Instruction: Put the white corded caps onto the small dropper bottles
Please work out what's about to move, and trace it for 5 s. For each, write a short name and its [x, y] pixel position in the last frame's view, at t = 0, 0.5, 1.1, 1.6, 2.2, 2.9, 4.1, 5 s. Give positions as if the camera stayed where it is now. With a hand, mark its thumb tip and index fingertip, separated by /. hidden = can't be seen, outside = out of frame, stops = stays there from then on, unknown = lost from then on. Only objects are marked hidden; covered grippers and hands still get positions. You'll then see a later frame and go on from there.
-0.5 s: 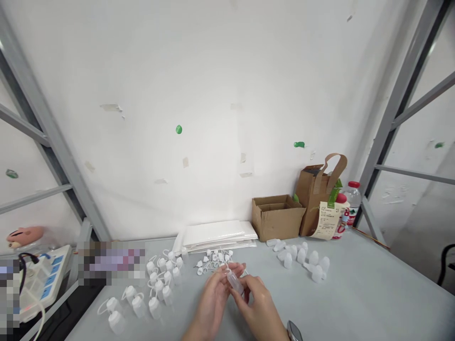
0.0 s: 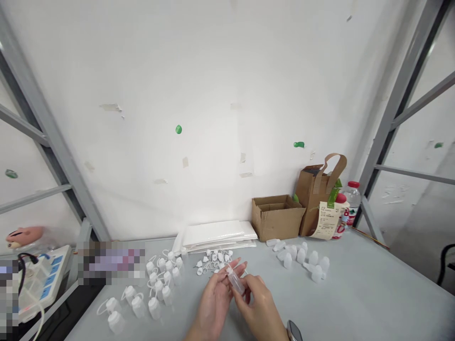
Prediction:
small translucent dropper bottle: [236, 281] [235, 284] [237, 284] [235, 282] [233, 284] [233, 280] [238, 278] [215, 265]
thin white cord with tip cover: [233, 272] [222, 272] [244, 279] [243, 269] [243, 271] [243, 272] [227, 267] [230, 276]
left hand: [225, 270]/[238, 260] [228, 272]/[239, 263] [228, 274]/[241, 264] [227, 274]/[240, 262] [227, 274]/[234, 262] [227, 262]/[235, 264] [232, 271]/[238, 259] [224, 261]/[220, 249]
right hand: [235, 286]/[238, 296] [241, 286]/[237, 294] [235, 288]/[239, 301] [229, 289]/[239, 293] [229, 292]/[238, 298] [235, 286]/[229, 292] [234, 283]/[236, 285] [238, 271]/[231, 269]

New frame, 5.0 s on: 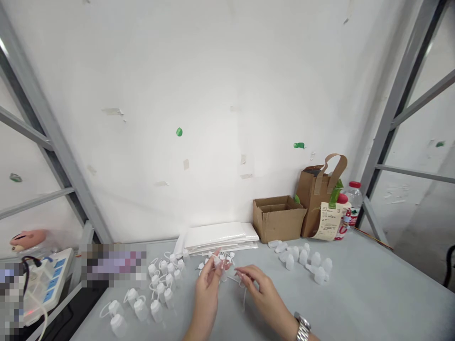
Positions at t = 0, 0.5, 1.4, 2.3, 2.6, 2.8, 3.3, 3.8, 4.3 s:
small translucent dropper bottle: [217, 266] [216, 266] [231, 278] [235, 279] [235, 279] [234, 283] [225, 270] [227, 273] [233, 278]
white needle-tip cap: hidden [238, 256] [237, 271] [239, 274] [239, 274] [239, 278] [229, 262] [231, 264] [238, 270]
thin white cord with tip cover: [232, 278] [228, 279] hidden [236, 256] [237, 254] [239, 253] [242, 251] [243, 254] [245, 261]
left hand: [225, 262]/[222, 250] [227, 263]/[224, 259] [233, 281]/[238, 270] [232, 285]/[239, 267] [228, 285]/[238, 270] [225, 287]/[238, 276] [226, 274]/[228, 261] [230, 274]/[229, 261] [235, 280]/[238, 266]
right hand: [240, 273]/[233, 271] [241, 256]/[233, 259] [236, 270]/[234, 268] [241, 270]/[243, 279] [242, 275]/[238, 276] [239, 277]/[241, 288] [249, 250]/[249, 269] [250, 252]/[243, 253] [247, 256]/[249, 267]

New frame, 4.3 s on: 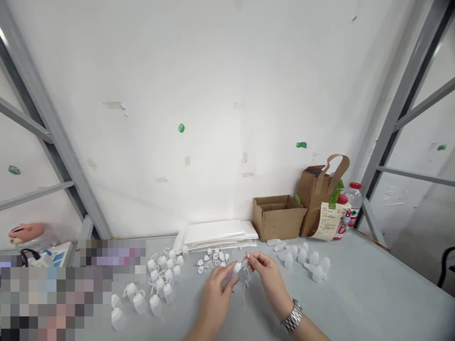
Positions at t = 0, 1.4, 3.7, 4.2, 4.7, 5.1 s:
small translucent dropper bottle: [232, 275] [234, 276] [165, 251] stops
right hand: [247, 253]/[248, 264] [245, 255]/[246, 266] [159, 242]/[165, 241] [160, 242]/[162, 247] [161, 226]/[167, 230] [254, 244]/[252, 240]

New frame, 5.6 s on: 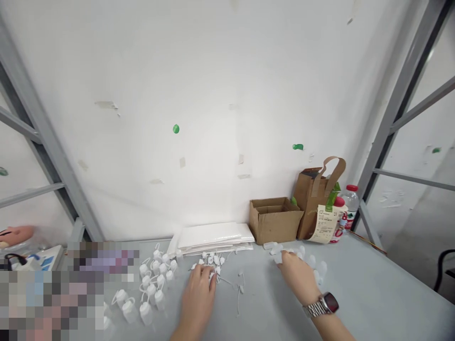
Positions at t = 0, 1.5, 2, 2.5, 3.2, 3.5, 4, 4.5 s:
small translucent dropper bottle: [278, 257] [241, 269] [230, 284] [229, 283] [232, 284] [233, 284] [232, 282] [232, 286]
thin white cord with tip cover: [238, 301] [230, 275] [221, 274] [234, 269] [226, 264] [226, 264] [219, 272] hidden
left hand: [212, 274]/[215, 274] [226, 270]/[225, 274] [220, 267]/[218, 266] [222, 269]/[225, 269] [225, 270]/[232, 271] [229, 275]/[234, 265] [227, 275]/[235, 265] [225, 277]/[235, 266]
right hand: [285, 263]/[283, 262] [235, 271]/[231, 277] [226, 292]/[226, 293] [226, 287]/[224, 294] [231, 287]/[230, 287] [231, 289]/[233, 293] [236, 286]/[232, 289] [235, 290]/[229, 286]

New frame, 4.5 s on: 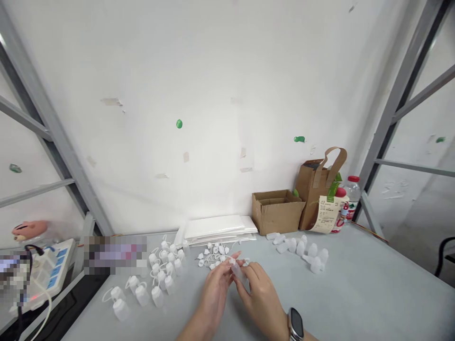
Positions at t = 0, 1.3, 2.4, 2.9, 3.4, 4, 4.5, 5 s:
small translucent dropper bottle: [237, 270] [236, 269] [240, 272] [239, 270] [236, 267] [235, 279] [236, 264] [239, 258]
thin white cord with tip cover: hidden [233, 250] [231, 251] [228, 260] [232, 248] [231, 256] [227, 246] [231, 266]
left hand: [230, 262]/[239, 253] [231, 262]/[241, 262] [233, 260]/[240, 258] [233, 264]/[242, 261] [228, 261]/[237, 258] [230, 264]/[236, 252] [227, 253]/[233, 252] [221, 247]/[229, 249]
right hand: [240, 274]/[234, 271] [232, 273]/[236, 287] [239, 272]/[240, 279] [238, 276]/[240, 284] [233, 273]/[237, 286] [238, 281]/[227, 288] [233, 273]/[234, 278] [237, 263]/[237, 273]

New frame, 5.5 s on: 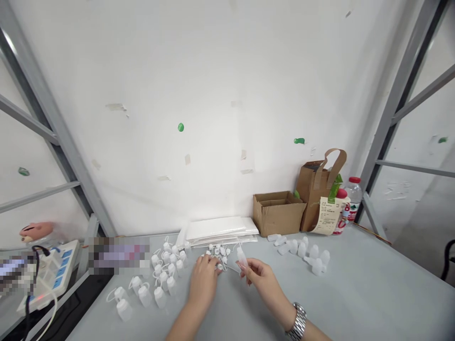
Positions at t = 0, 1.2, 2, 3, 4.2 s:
small translucent dropper bottle: [242, 259] [238, 264] [239, 270] [239, 269] [242, 262]
left hand: [217, 269]/[223, 266] [232, 258]/[230, 254] [231, 258]/[231, 253] [232, 260]/[232, 258] [225, 250]/[228, 253]
right hand: [239, 262]/[238, 272] [237, 267]/[235, 267] [241, 261]/[235, 282] [242, 258]/[239, 279] [243, 264]/[243, 265]

